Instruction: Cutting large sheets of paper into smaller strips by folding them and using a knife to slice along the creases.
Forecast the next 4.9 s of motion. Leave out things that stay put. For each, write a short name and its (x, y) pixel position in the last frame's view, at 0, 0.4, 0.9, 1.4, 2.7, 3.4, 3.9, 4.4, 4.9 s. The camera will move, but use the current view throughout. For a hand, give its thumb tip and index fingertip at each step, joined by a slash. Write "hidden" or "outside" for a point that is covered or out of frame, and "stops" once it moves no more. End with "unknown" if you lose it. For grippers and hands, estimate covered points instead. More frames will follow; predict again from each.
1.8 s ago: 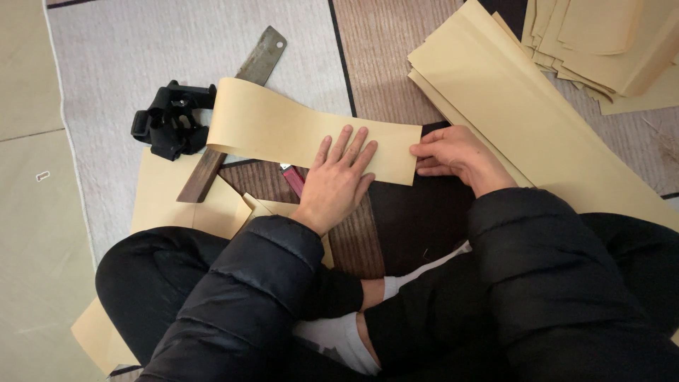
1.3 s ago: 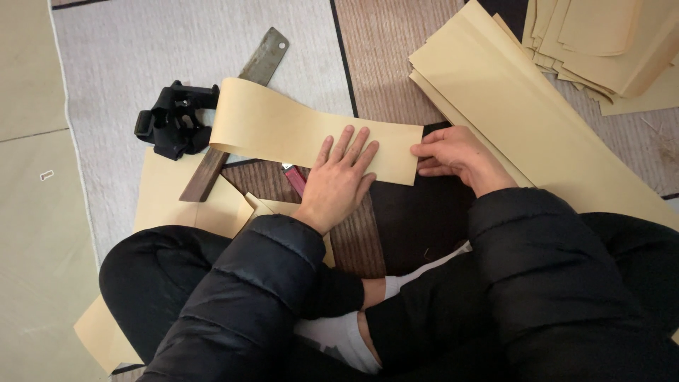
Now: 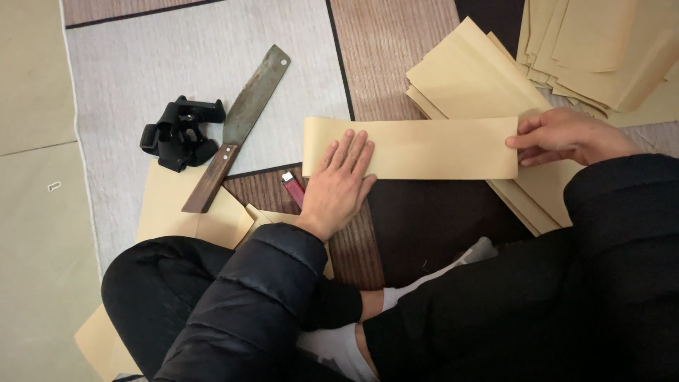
tan paper strip: (411, 149) (414, 148) (423, 147) (427, 147) (436, 150) (437, 144) stops
red lighter: (294, 189) (294, 189) (294, 189) hidden hidden (302, 173) (324, 154) (328, 107) (324, 125)
left hand: (374, 177)/(367, 140) (356, 158)/(341, 124) (348, 161)/(336, 127) (343, 163)/(335, 127) (339, 169)/(339, 136) (304, 174)/(278, 130) (321, 154)/(326, 140) (322, 120)/(325, 109) (320, 135)/(320, 122)
right hand: (512, 143)/(514, 147) (516, 142)/(520, 147) (522, 139)/(528, 147) (529, 139)/(532, 145) (359, 172)/(353, 148) (350, 175)/(346, 150) stops

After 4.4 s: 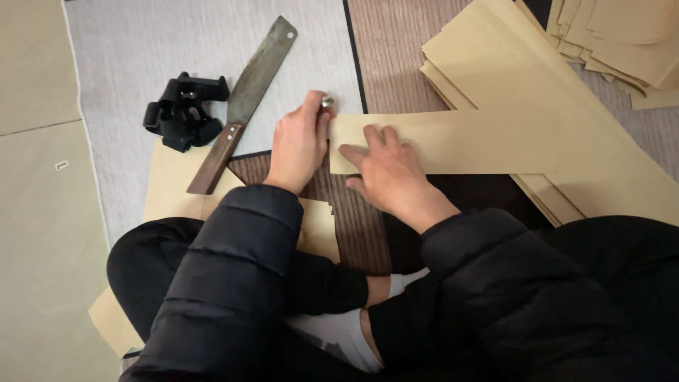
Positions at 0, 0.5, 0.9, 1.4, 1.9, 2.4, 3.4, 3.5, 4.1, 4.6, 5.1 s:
tan paper strip: (446, 142) (444, 143) (447, 145) (462, 144) (429, 175) (425, 194) (443, 155) (448, 151) (485, 133) stops
large knife with wooden handle: (243, 105) (243, 105) (243, 105) (243, 105) (243, 105) (243, 105) (244, 110) (247, 112) (296, 132) stops
red lighter: (326, 106) (323, 123) (325, 168) (298, 181) (290, 199) (279, 225) stops
left hand: (323, 117)/(326, 105) (321, 132)/(321, 119) (320, 171)/(322, 157) (304, 185)/(288, 152) (331, 162)/(325, 151) (330, 163)/(327, 167) (244, 148)/(217, 102) (247, 148)/(214, 102) (272, 172)/(247, 153) stops
right hand: (350, 181)/(347, 151) (352, 179)/(347, 152) (356, 179)/(348, 151) (395, 155)/(392, 106) (399, 164)/(433, 157) (406, 181)/(422, 181) (453, 127)/(449, 131) (458, 120)/(451, 122) (503, 94)/(495, 102) stops

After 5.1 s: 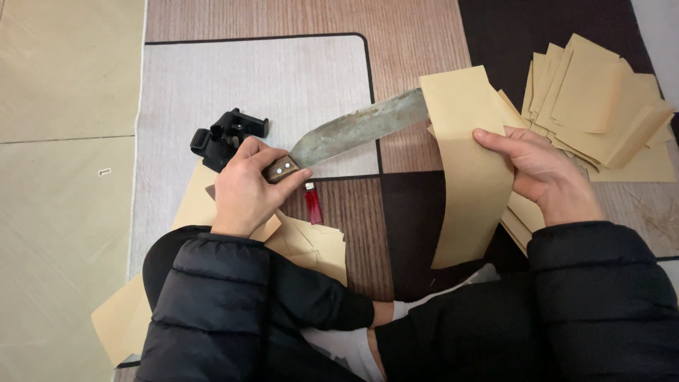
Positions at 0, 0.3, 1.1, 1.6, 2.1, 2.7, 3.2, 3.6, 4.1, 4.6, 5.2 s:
tan paper strip: (469, 164) (469, 163) (472, 161) (473, 160) (436, 180) (438, 181) (432, 187) (428, 191) (450, 184) (458, 178) (443, 174)
large knife with wooden handle: (332, 137) (332, 136) (326, 136) (330, 136) (342, 156) (374, 145) (375, 152) (371, 151) (379, 149) (380, 142) (370, 145)
left hand: (305, 173)/(286, 158) (306, 173)/(287, 158) (305, 171)/(285, 155) (306, 171)/(288, 156) (329, 176)/(311, 159) (363, 168)/(344, 152) (363, 173)/(344, 153) (359, 169)/(342, 152) (373, 170)/(355, 150) (368, 169)/(349, 149) (361, 170)/(342, 149)
right hand: (483, 135)/(476, 143) (485, 134)/(477, 141) (485, 133)/(479, 139) (487, 133)/(480, 140) (444, 159)/(440, 159) (440, 157)/(433, 157) (435, 166)/(431, 168) (431, 171)/(428, 171) (444, 163)/(441, 160) (463, 158)/(462, 159) (441, 160)/(444, 157)

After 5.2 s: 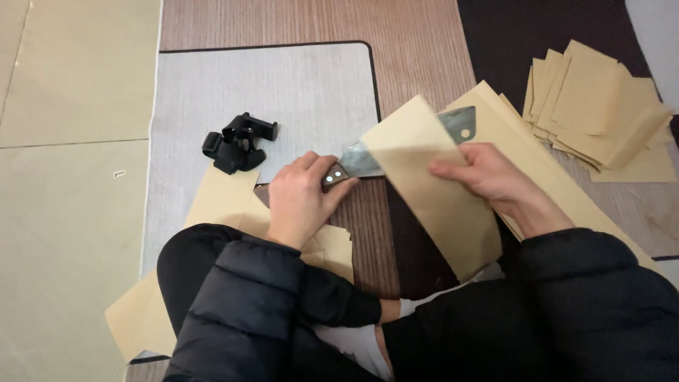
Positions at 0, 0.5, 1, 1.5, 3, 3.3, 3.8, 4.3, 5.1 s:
tan paper strip: (435, 186) (462, 175) (436, 194) (455, 181) (454, 125) (383, 184) (349, 166) (360, 172) (377, 184)
large knife with wooden handle: (363, 159) (347, 150) (364, 159) (344, 151) (307, 126) stops
left hand: (354, 183)/(335, 163) (328, 175)/(312, 158) (353, 182)/(337, 164) (331, 174)/(312, 158) (312, 164)/(304, 133) (347, 183)/(343, 181) (282, 139)/(284, 150) (338, 149)/(333, 112) (412, 220)/(400, 177)
right hand: (432, 172)/(435, 168) (462, 160)/(459, 159) (432, 177)/(434, 184) (454, 171)/(452, 172) (476, 122)/(462, 119) (409, 175)/(405, 179) (421, 208)/(427, 204) (426, 179)/(430, 181) (419, 182)/(422, 189)

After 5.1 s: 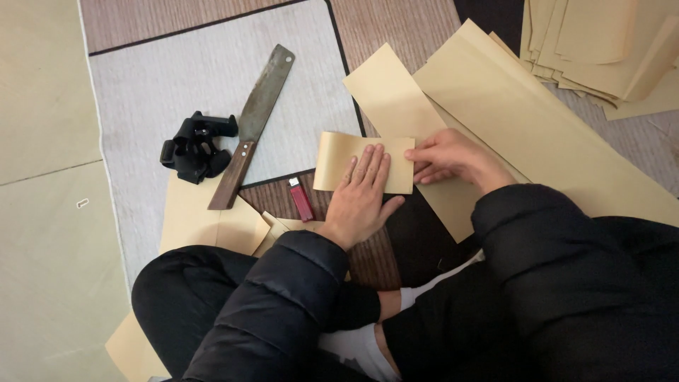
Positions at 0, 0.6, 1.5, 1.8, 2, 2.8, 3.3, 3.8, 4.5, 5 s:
tan paper strip: (364, 163) (378, 156) (377, 158) (376, 158) (376, 158) (372, 165) (372, 169) (368, 167) (384, 161) (371, 164)
left hand: (404, 199)/(386, 154) (346, 167)/(339, 134) (346, 171)/(339, 140) (345, 172)/(339, 140) (346, 172)/(338, 141) (337, 195)/(339, 157) (332, 183)/(335, 171) (340, 188)/(344, 171) (341, 195)/(339, 163) (294, 191)/(270, 174)
right hand: (409, 155)/(415, 159) (416, 154)/(424, 158) (418, 154)/(424, 157) (417, 154)/(424, 158) (418, 154)/(423, 158) (417, 166)/(419, 164) (423, 171)/(426, 177) (377, 172)/(376, 166) (364, 187)/(366, 167) (357, 183)/(359, 159)

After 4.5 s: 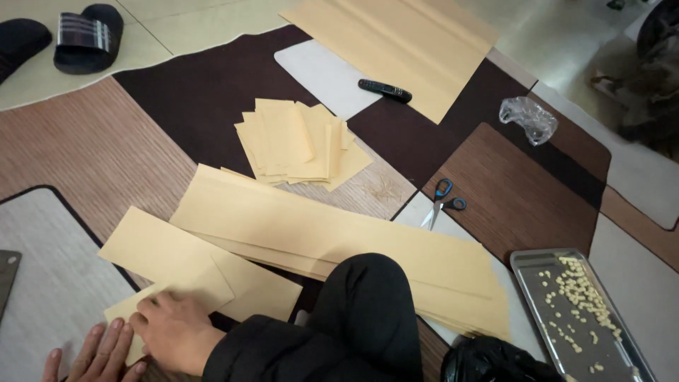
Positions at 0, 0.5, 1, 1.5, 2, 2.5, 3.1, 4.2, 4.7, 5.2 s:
tan paper strip: (175, 300) (149, 316) (160, 316) (152, 312) (145, 313) (145, 313) (148, 315) (147, 358) (171, 351) (192, 321)
large knife with wooden handle: (6, 278) (6, 278) (6, 278) (6, 278) (6, 278) (6, 278) (6, 278) (6, 278) (6, 278) outside
red lighter: hidden outside (103, 378) (87, 351) (77, 310) (73, 317) (99, 366) outside stops
left hand: (142, 362)/(126, 328) outside outside/(84, 378) (91, 360)/(89, 346) (76, 322)/(71, 310) (76, 331)/(69, 323) outside/(93, 381) (77, 369)/(89, 364) outside/(9, 368) outside
right hand: (150, 344)/(145, 322) (139, 345)/(130, 319) (153, 361)/(129, 326) (128, 355)/(123, 317) (123, 351)/(115, 320) (121, 351)/(116, 322) (142, 351)/(120, 321) (136, 373)/(173, 351) (173, 355)/(194, 345) (193, 310)/(202, 307)

